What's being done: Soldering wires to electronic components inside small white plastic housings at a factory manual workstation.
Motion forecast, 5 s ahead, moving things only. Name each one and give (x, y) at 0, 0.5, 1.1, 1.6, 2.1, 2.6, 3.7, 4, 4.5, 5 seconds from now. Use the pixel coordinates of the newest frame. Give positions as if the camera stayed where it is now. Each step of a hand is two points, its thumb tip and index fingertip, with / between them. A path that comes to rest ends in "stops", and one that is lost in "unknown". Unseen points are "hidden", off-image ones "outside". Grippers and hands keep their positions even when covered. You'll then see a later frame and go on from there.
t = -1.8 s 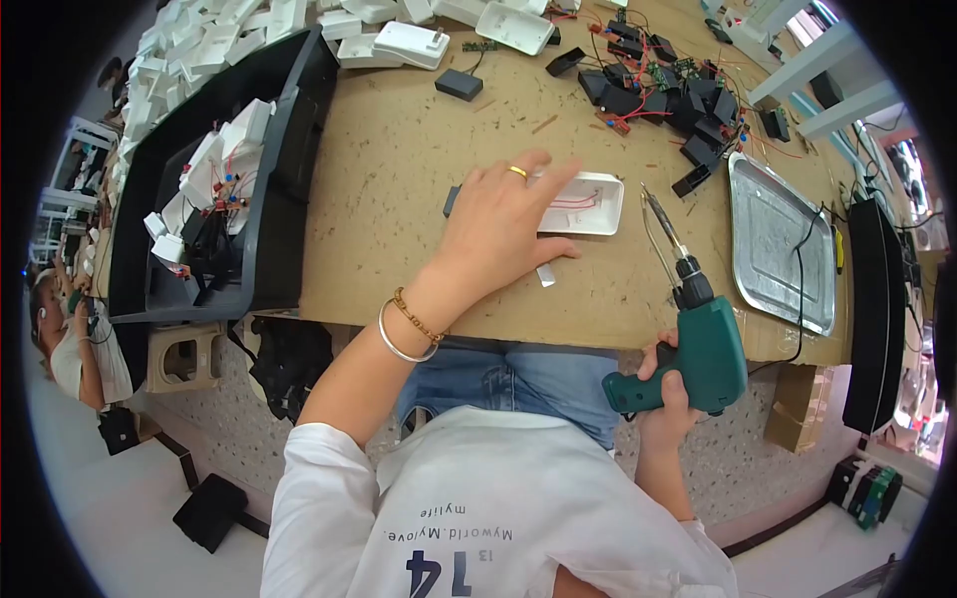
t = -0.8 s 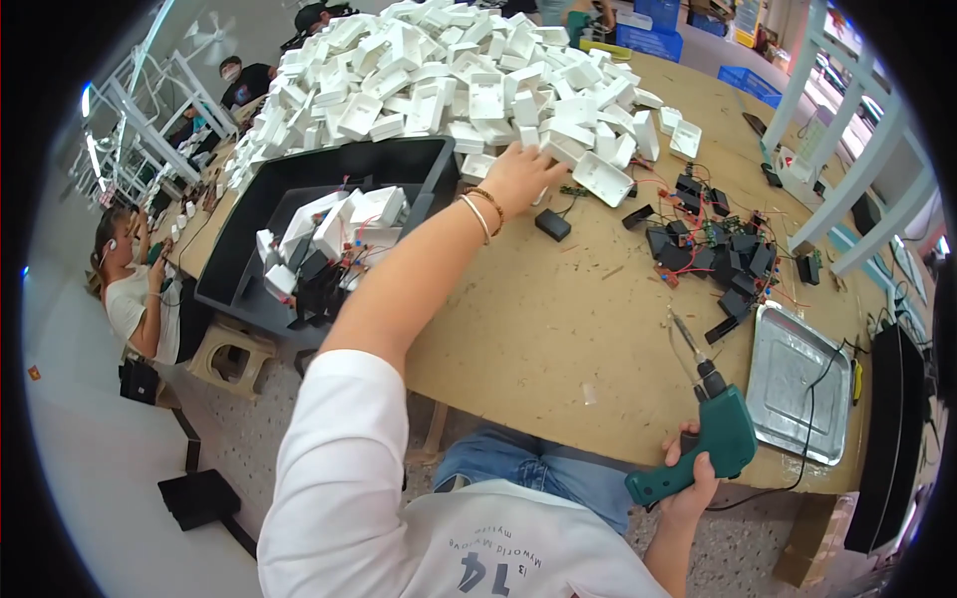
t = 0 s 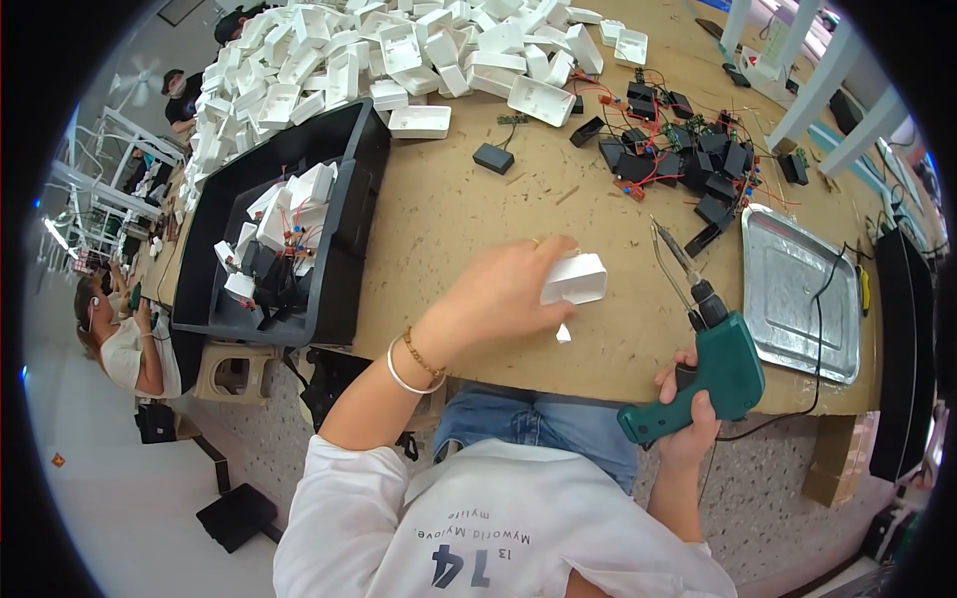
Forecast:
green soldering gun: (727, 363) (721, 367) (722, 359) (720, 355) (722, 397) (693, 415) (684, 398) (684, 398) (685, 399) (694, 420)
white plastic housing: (568, 280) (539, 255) (539, 255) (539, 255) (569, 278) (588, 284) stops
black component with circuit board and wires: (493, 157) (474, 187) (384, 249) (415, 279) (456, 278) (471, 283) stops
left hand: (563, 286)/(563, 249) (496, 162)/(491, 140) (475, 223)/(463, 213) (506, 246)/(499, 246) (575, 299)/(560, 295) (583, 304)/(581, 293) stops
right hand: (705, 393)/(697, 346) (697, 393)/(691, 352) (698, 386)/(693, 346) (704, 389)/(684, 340) (703, 432)/(688, 374) (659, 443)/(675, 396) (649, 423)/(660, 399) (651, 424)/(660, 402) (644, 426)/(659, 405) (655, 444)/(667, 400)

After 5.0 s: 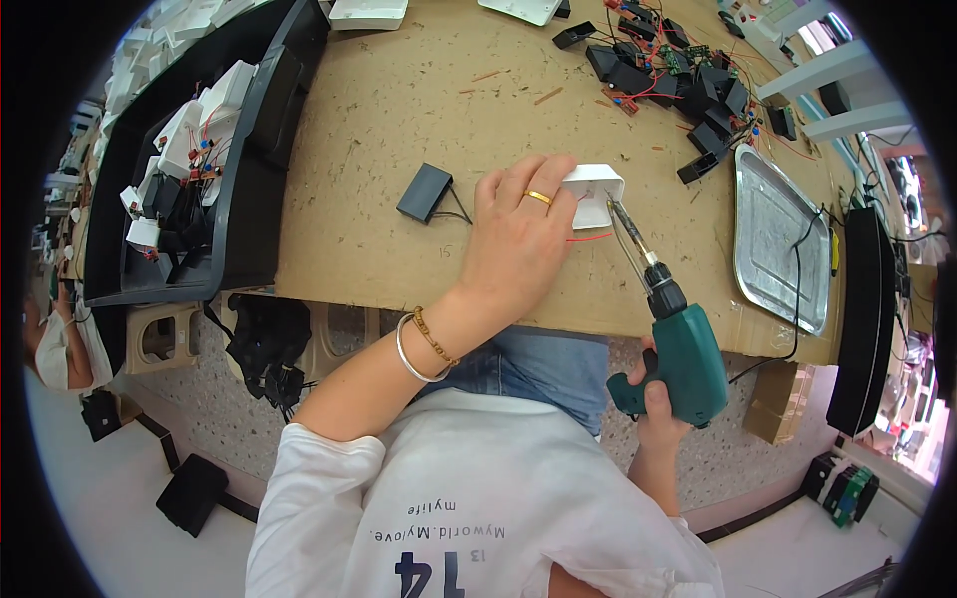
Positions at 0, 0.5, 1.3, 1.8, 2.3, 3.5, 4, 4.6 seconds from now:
green soldering gun: (689, 360) (701, 367) (685, 355) (680, 339) (675, 337) (678, 333) (690, 344) (702, 357)
left hand: (562, 218)/(561, 204) (559, 240)/(554, 222) (573, 215)/(559, 198) (571, 212)/(563, 191) (570, 213)/(562, 192) (570, 212)/(562, 196) (568, 211)/(561, 197) (574, 212)/(569, 192)
right hand: (651, 386)/(655, 335) (664, 390)/(669, 338) (646, 378)/(659, 334) (640, 360)/(649, 345) (636, 358)/(645, 344) (638, 362)/(646, 341) (651, 368)/(659, 331) (663, 382)/(674, 337)

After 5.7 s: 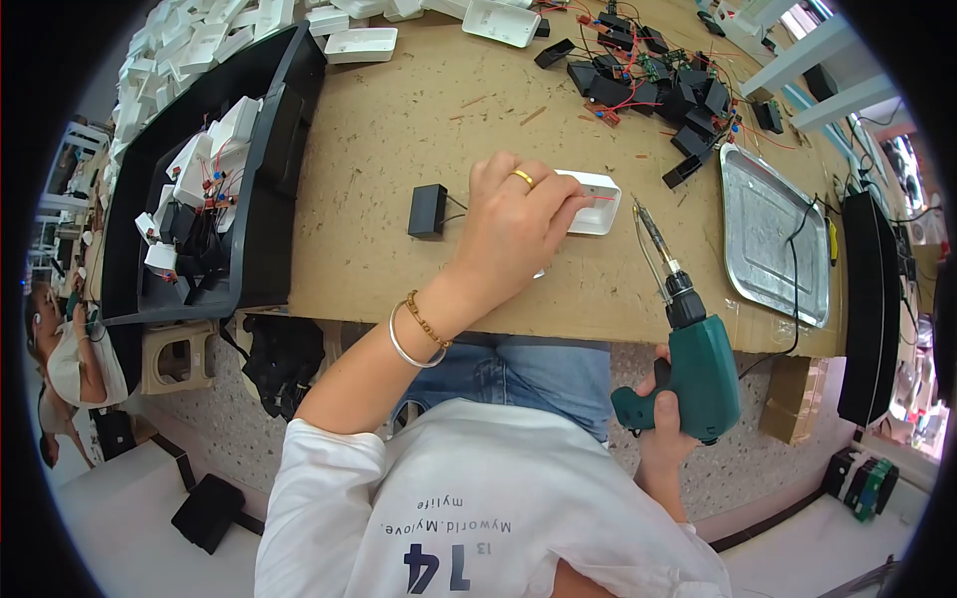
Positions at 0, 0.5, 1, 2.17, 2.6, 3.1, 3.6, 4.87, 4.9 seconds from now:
green soldering gun: (701, 374) (688, 371) (668, 346) (665, 332) (670, 332) (672, 330) (676, 340) (672, 331) (672, 331)
right hand: (660, 393)/(671, 346) (646, 391)/(658, 349) (628, 363)/(636, 346) (628, 357)/(638, 332) (633, 354)/(643, 329) (634, 351)/(638, 337) (638, 365)/(645, 328) (634, 354)/(645, 324) (633, 354)/(644, 324)

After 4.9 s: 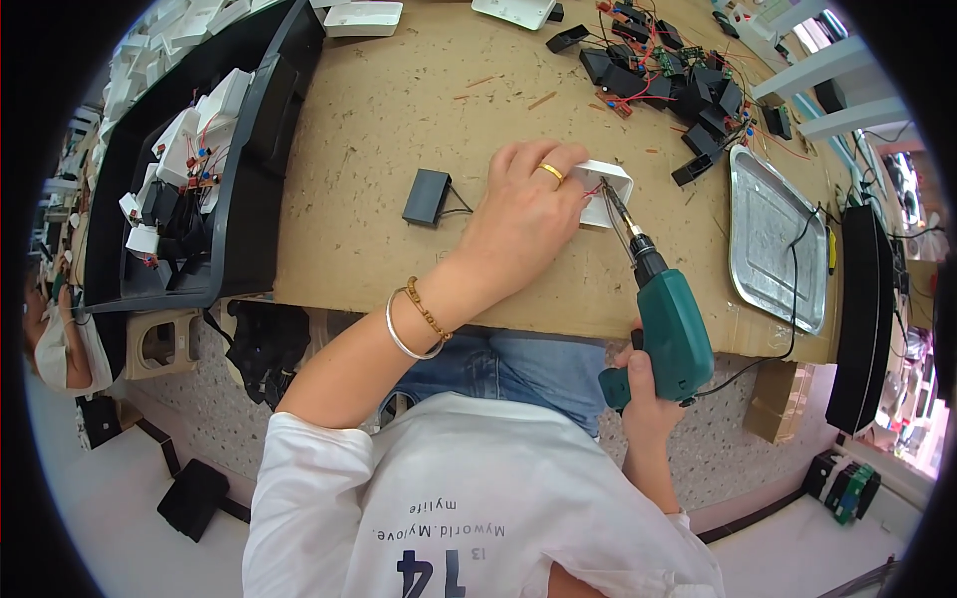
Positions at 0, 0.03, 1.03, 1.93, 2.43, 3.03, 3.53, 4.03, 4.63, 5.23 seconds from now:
green soldering gun: (674, 332) (674, 332) (675, 331) (697, 367) (700, 366) (711, 365) (709, 326) (714, 307) (723, 307) (721, 309)
white plastic housing: (585, 191) (584, 192) (586, 191) (587, 190) (582, 190) (430, 19) (222, 100) stops
white plastic housing: (362, 18) (362, 18) (362, 18) (362, 18) (362, 18) (362, 18) (362, 18) (401, 28) (551, 176) (578, 130)
black component with circuit board and wires: (426, 197) (426, 197) (426, 197) (426, 197) (426, 197) (393, 205) hidden hidden hidden hidden
black component with circuit board and wires: hidden hidden hidden hidden hidden hidden (624, 84) (624, 84) (624, 84) outside
left hand: (580, 203)/(573, 197) (581, 203)/(573, 197) (581, 206)/(576, 195) (581, 204)/(573, 197) (582, 214)/(580, 187) (424, 71)/outside (230, 26)/(199, 19) (417, 39)/(423, 3) (557, 120)/(516, 95) outside
right hand: (635, 353)/(646, 322) (634, 353)/(645, 323) (635, 351)/(641, 330) (655, 382)/(661, 340) (660, 381)/(670, 338) (673, 379)/(677, 345) (676, 340)/(671, 309) (687, 325)/(676, 296) (701, 326)/(683, 295) (700, 329)/(681, 295)

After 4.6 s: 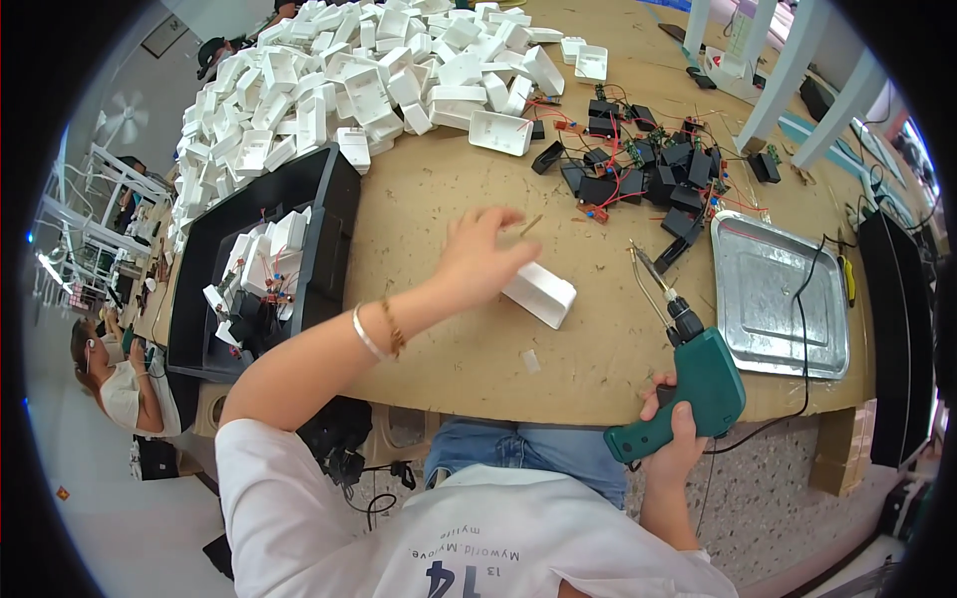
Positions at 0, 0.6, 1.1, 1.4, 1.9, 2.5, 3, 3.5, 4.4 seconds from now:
green soldering gun: (707, 380) (704, 382) (703, 384) (708, 383) (710, 398) (700, 427) (674, 440) (664, 436) (659, 430)
white plastic housing: (537, 293) (550, 251) (550, 251) (550, 251) (558, 298) (573, 298) (578, 301) stops
black component with circuit board and wires: (597, 190) (552, 99) (442, 268) (441, 281) (439, 305) (458, 303) stops
left hand: (539, 241)/(510, 220) (501, 29)/(527, 37) (544, 237)/(539, 235) (540, 284)/(537, 284) (536, 296)/(528, 293) (560, 308)/(545, 308) (555, 319)/(544, 319) (559, 320)/(551, 314) (560, 321)/(545, 326)
right hand: (684, 402)/(670, 375) (680, 405)/(667, 376) (678, 407)/(667, 376) (684, 406)/(674, 374) (684, 422)/(678, 388) (672, 450)/(677, 407) (635, 461)/(651, 419) (625, 457)/(641, 423) (621, 453)/(642, 425)

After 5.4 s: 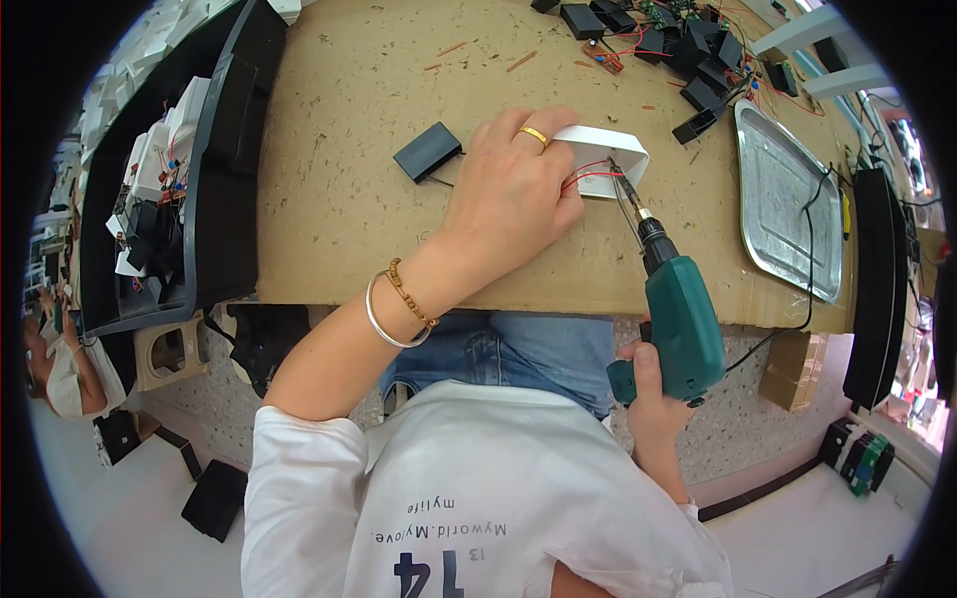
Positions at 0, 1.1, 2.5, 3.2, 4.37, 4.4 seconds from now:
green soldering gun: (683, 324) (699, 348) (705, 378) (680, 333) (679, 314) (679, 314)
left hand: (565, 178)/(545, 182) (565, 175)/(547, 182) (586, 169)/(574, 163) (588, 172)/(572, 178) stops
right hand: (640, 349)/(657, 316) (655, 368)/(671, 323) (657, 393)/(674, 339) (633, 351)/(644, 321) (632, 337)/(649, 308) (634, 336)/(651, 307)

